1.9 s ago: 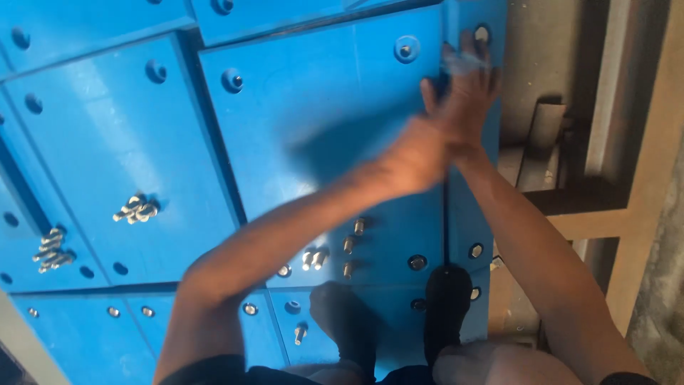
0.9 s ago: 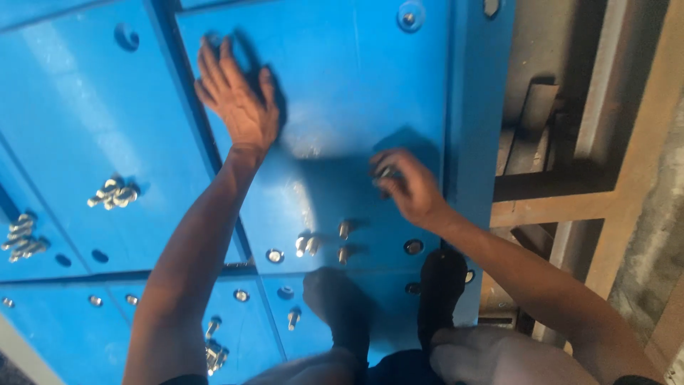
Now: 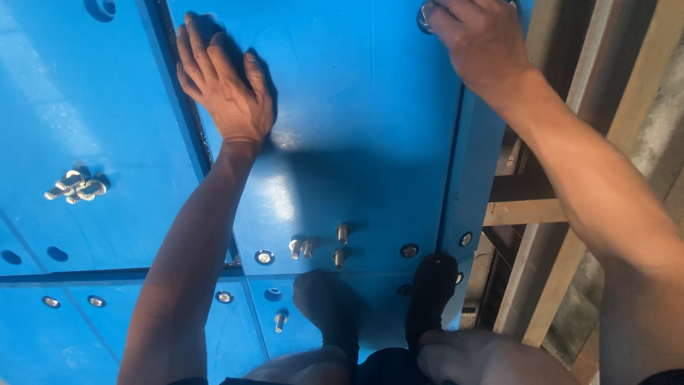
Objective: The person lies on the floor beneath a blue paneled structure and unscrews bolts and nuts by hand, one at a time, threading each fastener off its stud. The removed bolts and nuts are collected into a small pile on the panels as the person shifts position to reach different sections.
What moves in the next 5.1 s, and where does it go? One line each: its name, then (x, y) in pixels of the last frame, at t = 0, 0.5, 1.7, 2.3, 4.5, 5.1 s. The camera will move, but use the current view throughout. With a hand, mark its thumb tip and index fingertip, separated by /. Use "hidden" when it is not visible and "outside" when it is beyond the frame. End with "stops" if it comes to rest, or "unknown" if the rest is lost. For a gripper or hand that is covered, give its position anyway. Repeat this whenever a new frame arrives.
silver bolt: (426, 15) (424, 23) hidden (422, 23) (424, 38) (423, 34)
left hand: (250, 55)/(222, 36) (253, 56)/(224, 35) (251, 58)/(220, 36) (250, 56)/(220, 35) (315, 306)/(305, 289) (222, 236)/(213, 224)
right hand: (440, 13)/(435, 14) (445, 8)/(444, 20) (416, 25)/(444, 13) (431, 32)/(451, 15) (439, 34)/(451, 23) (339, 264)/(327, 245)

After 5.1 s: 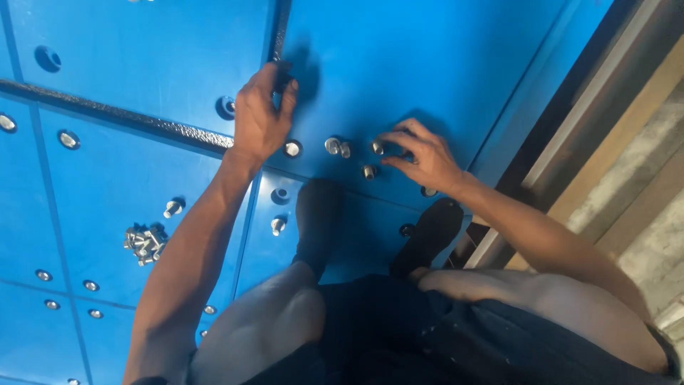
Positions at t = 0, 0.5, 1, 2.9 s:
silver bolt: (378, 147) (465, 139) outside outside
left hand: (296, 82)/(289, 68) (302, 25)/outside (300, 18)/outside (301, 18)/outside
right hand: (383, 165)/(378, 142) (447, 138)/(456, 134) outside outside

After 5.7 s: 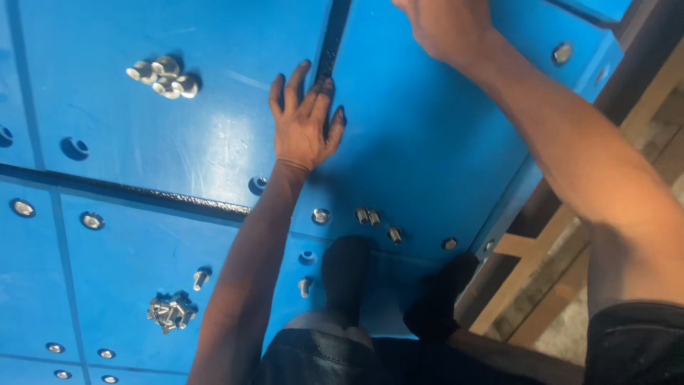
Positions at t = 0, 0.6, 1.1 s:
left hand: (339, 109)/(328, 81) (330, 118)/(324, 99) (231, 262)/(225, 248)

